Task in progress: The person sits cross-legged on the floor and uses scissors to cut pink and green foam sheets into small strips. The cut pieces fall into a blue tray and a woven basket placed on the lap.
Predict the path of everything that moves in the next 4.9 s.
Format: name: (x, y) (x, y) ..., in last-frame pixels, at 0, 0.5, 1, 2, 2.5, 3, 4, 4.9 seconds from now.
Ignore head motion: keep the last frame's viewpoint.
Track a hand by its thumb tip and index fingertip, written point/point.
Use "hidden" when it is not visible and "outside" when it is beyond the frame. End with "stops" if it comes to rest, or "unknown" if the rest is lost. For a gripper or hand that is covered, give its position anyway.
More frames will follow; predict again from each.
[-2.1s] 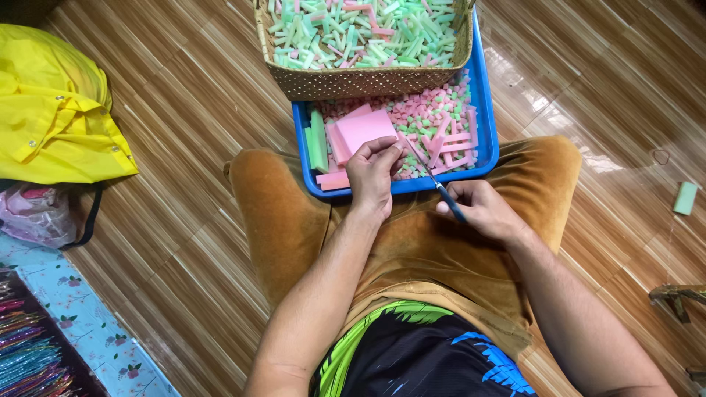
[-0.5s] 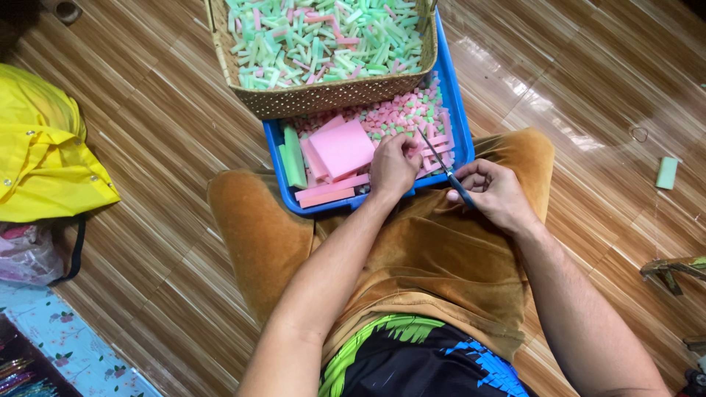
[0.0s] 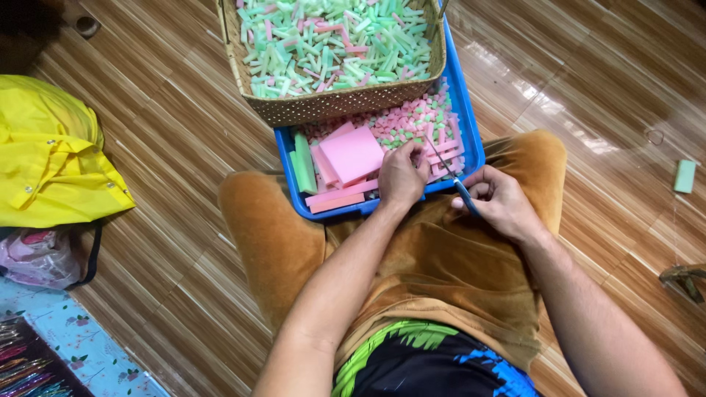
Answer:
blue-handled scissors: (456, 181) (455, 183) (451, 182) (430, 194) (427, 195) (430, 192) (427, 197) (420, 198)
pink foam strip: (420, 158) (403, 158) (394, 163) (386, 167) stops
left hand: (427, 156)/(423, 151) (412, 151)/(406, 148) (405, 157)/(398, 156) (391, 162)/(389, 157) (388, 162)/(386, 158) (384, 166)/(382, 160) (381, 168)/(380, 162) (382, 172)/(379, 166)
right hand: (456, 201)/(462, 187) (453, 204)/(462, 189) (450, 206)/(460, 192) (431, 216)/(439, 201) (427, 216)/(437, 201) (430, 211)/(441, 199) (427, 214)/(437, 203) (424, 220)/(434, 207)

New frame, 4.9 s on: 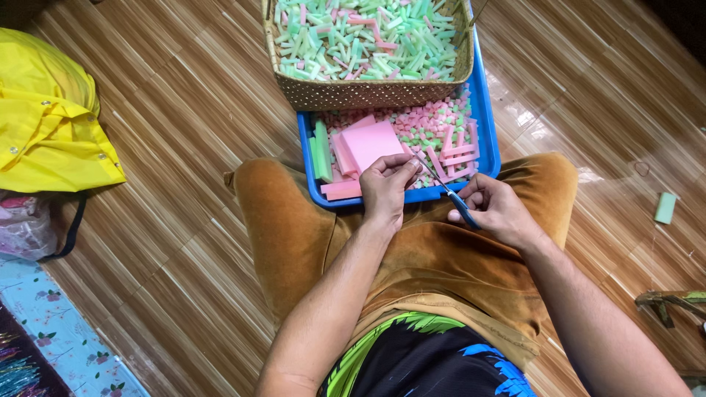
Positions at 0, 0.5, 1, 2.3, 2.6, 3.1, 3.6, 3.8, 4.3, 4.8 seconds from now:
blue-handled scissors: (449, 192) (449, 194) (454, 191) (449, 194) (452, 194) (448, 197) (468, 187) (481, 184) (492, 187) (476, 187)
pink foam strip: (448, 138) (448, 138) (448, 138) (448, 138) (448, 138) (448, 138) (448, 138) (448, 138) (455, 126) (428, 140)
left hand: (414, 162)/(410, 157) (412, 160)/(408, 156) (408, 160)/(407, 155) (405, 166)/(407, 157) (403, 164)/(403, 158) (407, 165)/(403, 160) (416, 150)/(410, 144) (429, 142)/(431, 134) (447, 135)/(447, 136) (426, 140)/(429, 133)
right hand: (452, 214)/(461, 202) (450, 213)/(459, 201) (454, 208)/(462, 198) (452, 213)/(460, 202) (453, 213)/(462, 201) (449, 217)/(460, 204) (467, 202)/(474, 192) (480, 200)/(487, 192) (491, 201)/(496, 195) (477, 204)/(481, 194)

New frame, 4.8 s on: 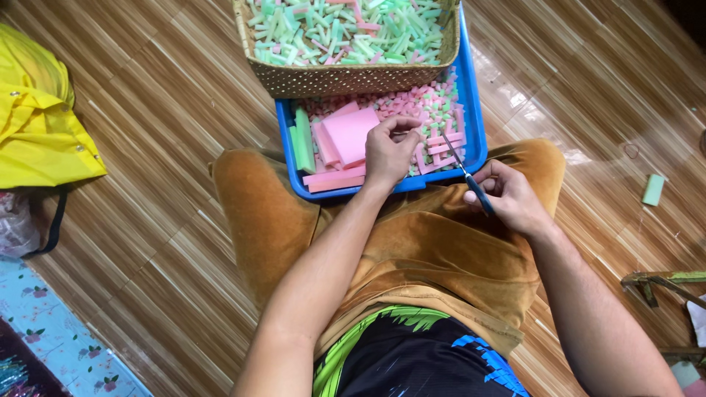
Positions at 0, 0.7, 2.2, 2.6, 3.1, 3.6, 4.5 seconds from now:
blue-handled scissors: (468, 178) (449, 182) (444, 184) (446, 184) (443, 186) stops
pink foam strip: (413, 129) (406, 149) (402, 149) (401, 148) (401, 153) stops
left hand: (417, 130)/(420, 123) (407, 148)/(407, 143) (405, 151)/(402, 145) (399, 151)/(396, 146) (402, 155)/(398, 151) stops
right hand: (468, 195)/(473, 184) (450, 202)/(459, 190) (447, 203)/(457, 191) (448, 205)/(455, 192) (445, 205)/(455, 195) stops

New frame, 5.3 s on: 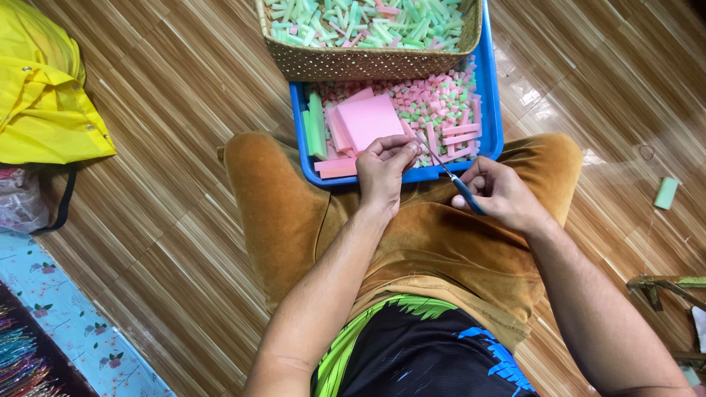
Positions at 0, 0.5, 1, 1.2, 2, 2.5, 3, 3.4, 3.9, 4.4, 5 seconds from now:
blue-handled scissors: (455, 179) (456, 177) (477, 166) (484, 166) (481, 167) (464, 172) (453, 177) stops
pink foam strip: (432, 142) (432, 142) (432, 142) (438, 127) (422, 121) (414, 134) stops
left hand: (414, 144)/(409, 138) (412, 144)/(407, 140) (424, 119)/(423, 108) (438, 125)/(439, 112) (428, 122)/(422, 120) (416, 133)/(408, 129) (410, 134)/(403, 132) (412, 134)/(405, 133) (411, 134)/(405, 132) (414, 136)/(407, 134) (409, 139)/(406, 132)
right hand: (455, 201)/(464, 187) (457, 195)/(467, 185) (476, 184)/(485, 174) (483, 184)/(492, 175) (479, 184)/(486, 176) (464, 192)/(470, 180) (452, 198)/(460, 185) (452, 198)/(460, 185) (453, 194)/(462, 184) (448, 198)/(457, 186) (449, 198)/(458, 185)

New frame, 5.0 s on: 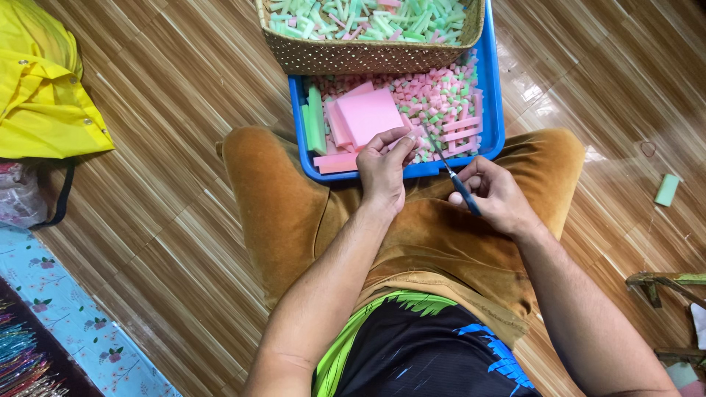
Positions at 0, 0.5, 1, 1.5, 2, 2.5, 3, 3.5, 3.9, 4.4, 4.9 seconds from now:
blue-handled scissors: (452, 174) (449, 175) (453, 175) (450, 174) (449, 175) (454, 172) (449, 174) (447, 175) (447, 175) (470, 162) (473, 160)
left hand: (411, 137)/(407, 130) (416, 137)/(413, 132) (412, 138)/(408, 130) (416, 138)/(410, 134) (415, 140)/(412, 134) (408, 139)/(408, 133) (414, 138)/(410, 132) (410, 138)/(407, 132) (411, 140)/(405, 136) (426, 120)/(427, 111) (409, 131)/(423, 117)
right hand: (451, 197)/(459, 184) (449, 197)/(458, 184) (451, 196)/(459, 184) (451, 196)/(459, 184) (450, 198)/(458, 185) (453, 192)/(463, 182) (450, 198)/(460, 184) (447, 198)/(457, 185) (447, 197)/(457, 185) (468, 180)/(477, 171) (469, 178)/(478, 171)

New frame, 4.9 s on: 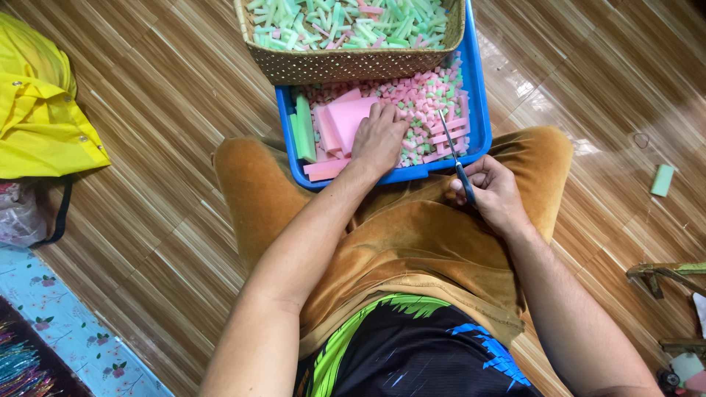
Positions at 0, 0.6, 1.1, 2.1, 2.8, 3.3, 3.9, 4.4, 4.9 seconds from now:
blue-handled scissors: (458, 164) (455, 167) (440, 175) (442, 175) (440, 174) (436, 179) stops
pink foam strip: (397, 121) (404, 120) (384, 133) (396, 134) (398, 141) (400, 145) stops
left hand: (394, 138)/(407, 124) (410, 129)/(407, 120) (391, 135)/(388, 130) (399, 137)/(395, 129) (400, 143)/(397, 139) (399, 146)/(397, 141) stops
right hand: (455, 182)/(463, 174) (453, 187)/(460, 175) (440, 196)/(449, 184) (441, 195)/(451, 183) (442, 194)/(451, 184) (437, 202)/(447, 188) (436, 204)/(443, 189) (440, 197)/(448, 187) (436, 204)/(445, 189)

